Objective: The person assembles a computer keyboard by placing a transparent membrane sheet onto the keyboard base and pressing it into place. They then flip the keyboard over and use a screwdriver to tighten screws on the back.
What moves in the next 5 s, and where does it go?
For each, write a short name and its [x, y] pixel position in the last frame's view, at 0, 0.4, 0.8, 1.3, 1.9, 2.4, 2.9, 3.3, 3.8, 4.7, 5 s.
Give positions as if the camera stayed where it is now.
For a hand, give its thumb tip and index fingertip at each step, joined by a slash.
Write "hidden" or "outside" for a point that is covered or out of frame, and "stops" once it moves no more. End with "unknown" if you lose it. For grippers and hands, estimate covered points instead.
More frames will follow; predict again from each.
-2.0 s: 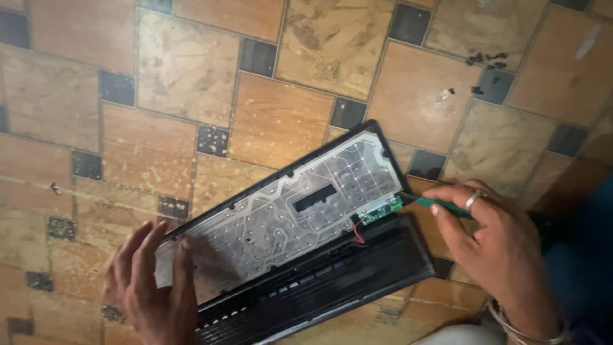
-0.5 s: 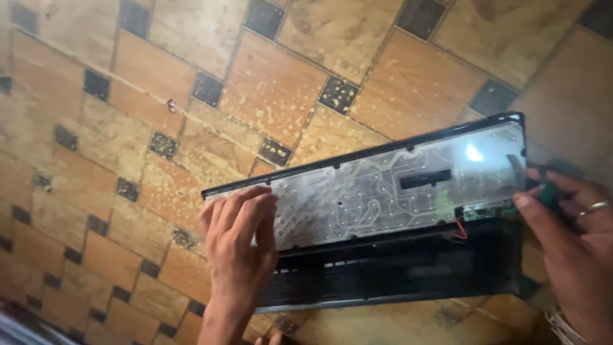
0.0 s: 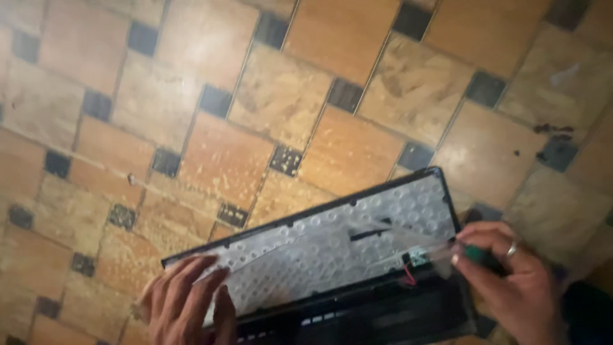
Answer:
green-handled screwdriver: [476, 255] [469, 258] [477, 241] [490, 233] hidden hidden [483, 219] stops
transparent circuit membrane sheet: [321, 261] [313, 252] [311, 249] [319, 245] [323, 268] [330, 281] [347, 285] [348, 284] [348, 284] [345, 289] [347, 289]
left hand: [224, 288]/[223, 269] [279, 268]/[272, 245] [296, 273]/[283, 247] [301, 250]/[274, 214] [307, 294]/[306, 283] [318, 298]/[317, 310] [327, 307]/[326, 311] [328, 306]/[322, 305] [328, 306]/[324, 307] [333, 308]/[333, 316] [342, 306]/[338, 313]
right hand: [456, 262]/[462, 249] [460, 264]/[460, 256] [462, 244]/[470, 220] [477, 241]/[486, 216] [467, 203]/[469, 168] [477, 187]/[452, 175] [493, 174]/[448, 172] [480, 184]/[443, 190] [478, 186]/[442, 197] [455, 193]/[443, 173] [459, 202]/[452, 176]

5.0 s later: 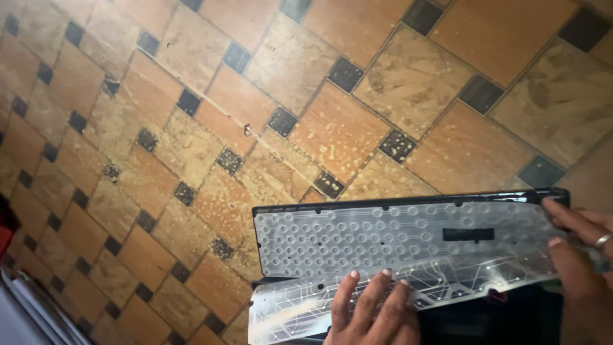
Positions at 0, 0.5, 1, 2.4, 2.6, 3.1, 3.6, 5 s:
transparent circuit membrane sheet: [412, 289] [408, 299] [414, 277] [404, 274] [409, 284] [421, 301] [418, 302] [412, 301]
white rubber dome sheet: [402, 240] [395, 245] [396, 255] [400, 254] [403, 262] [410, 267] [401, 270] [396, 266]
left hand: [409, 303]/[405, 308] [409, 300]/[404, 300] [381, 277]/[377, 258] [370, 283]/[368, 267] [375, 288]/[372, 281] [390, 295]/[391, 300] [411, 309]/[397, 294] [408, 312]/[392, 287]
right hand: [556, 239]/[553, 210] [546, 263]/[539, 248] [549, 313]/[532, 304] [569, 253]/[571, 238] [506, 263]/[511, 250] [432, 248]/[410, 222] [387, 245]/[344, 225] [389, 206]/[367, 189]

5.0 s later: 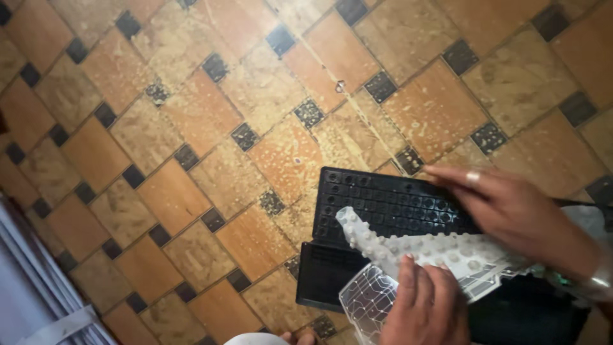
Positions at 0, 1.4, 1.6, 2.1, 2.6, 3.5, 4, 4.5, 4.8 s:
transparent circuit membrane sheet: [460, 287] [493, 267] [496, 268] [490, 285] [488, 241] [508, 301] [518, 326] [555, 310] [584, 318]
white rubber dome sheet: [455, 252] [465, 245] [469, 247] [463, 256] [468, 219] [470, 227] stops
left hand: [453, 297]/[440, 273] [429, 284]/[428, 255] [428, 296]/[429, 262] [422, 307]/[433, 279] [407, 261]/[401, 202] outside outside [432, 245]/[427, 198] outside/[512, 280]
right hand: [453, 196]/[431, 176] outside outside [575, 233]/[577, 220] [601, 248]/[606, 235] [580, 287]/[560, 253] [539, 297]/[534, 281] outside outside

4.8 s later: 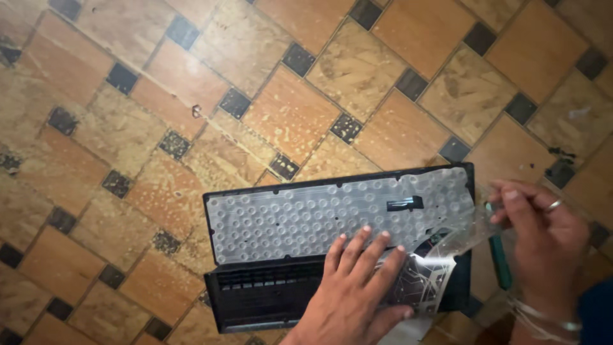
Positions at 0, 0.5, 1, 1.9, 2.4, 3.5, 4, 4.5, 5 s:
transparent circuit membrane sheet: [426, 278] [432, 278] [431, 278] [416, 273] [416, 273] [451, 287] [400, 269] [387, 273] [384, 275]
left hand: [407, 314]/[398, 252] [406, 326]/[397, 267] [405, 324]/[398, 268] [346, 240]/[335, 194] [345, 241]/[332, 195] [479, 277]/[457, 211] [459, 290]/[463, 253] [463, 295]/[459, 261] [461, 296]/[462, 264]
right hand: [507, 190]/[498, 183] [484, 203]/[476, 176] [479, 202]/[463, 184] [465, 204]/[446, 182] [467, 206]/[468, 178] [505, 185]/[479, 185] [490, 184]/[481, 173] [451, 189]/[453, 172] [465, 186]/[473, 170]

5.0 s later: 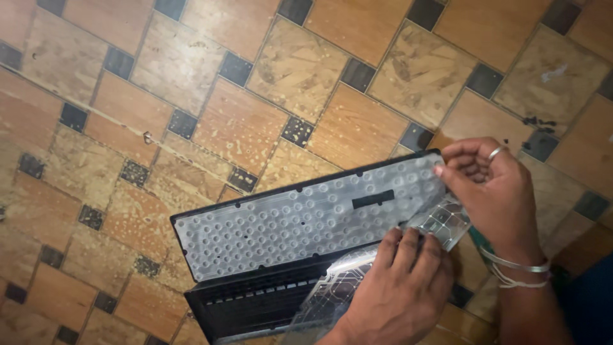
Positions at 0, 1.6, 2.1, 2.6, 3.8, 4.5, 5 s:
transparent circuit membrane sheet: [359, 273] [361, 284] [361, 284] [361, 284] [345, 229] [316, 219] [313, 221]
left hand: [440, 288]/[440, 254] [324, 239]/[307, 186] [187, 228]/[163, 223] [216, 228]/[182, 198] [328, 299]/[304, 236] [314, 221]/[317, 178] [400, 171]/[402, 162]
right hand: [439, 169]/[446, 152] [437, 196]/[428, 172] unknown

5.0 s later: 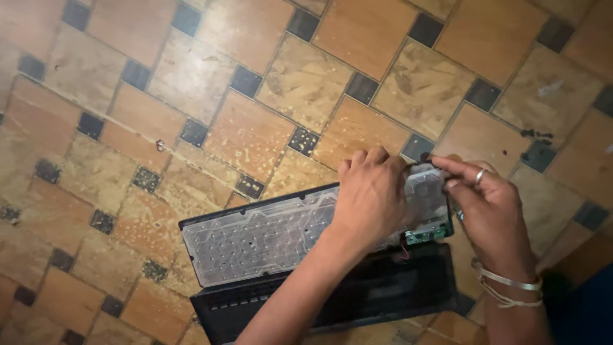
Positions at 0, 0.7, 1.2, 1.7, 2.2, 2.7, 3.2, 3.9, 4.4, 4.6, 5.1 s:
transparent circuit membrane sheet: [316, 228] [317, 231] [314, 234] [309, 234] [314, 226] [313, 231] [318, 247] [317, 239] [312, 235] stops
left hand: [400, 181]/[402, 173] [407, 194]/[419, 180] [384, 224]/[405, 190] [367, 216]/[378, 195] [370, 187]/[371, 162] [369, 200]/[371, 171] [401, 260]/[413, 243] [391, 230]/[403, 213] [390, 208]/[396, 197] [388, 200]/[394, 188] [390, 203]/[396, 189]
right hand: [450, 185]/[436, 164] [452, 181]/[439, 162] [448, 224]/[439, 215] [445, 231]/[440, 225] [452, 174]/[450, 165] [434, 188]/[433, 172] [456, 201]/[449, 193] [434, 210]/[445, 212] [435, 213]/[448, 214] [441, 218]/[448, 213] [451, 214]/[449, 202]

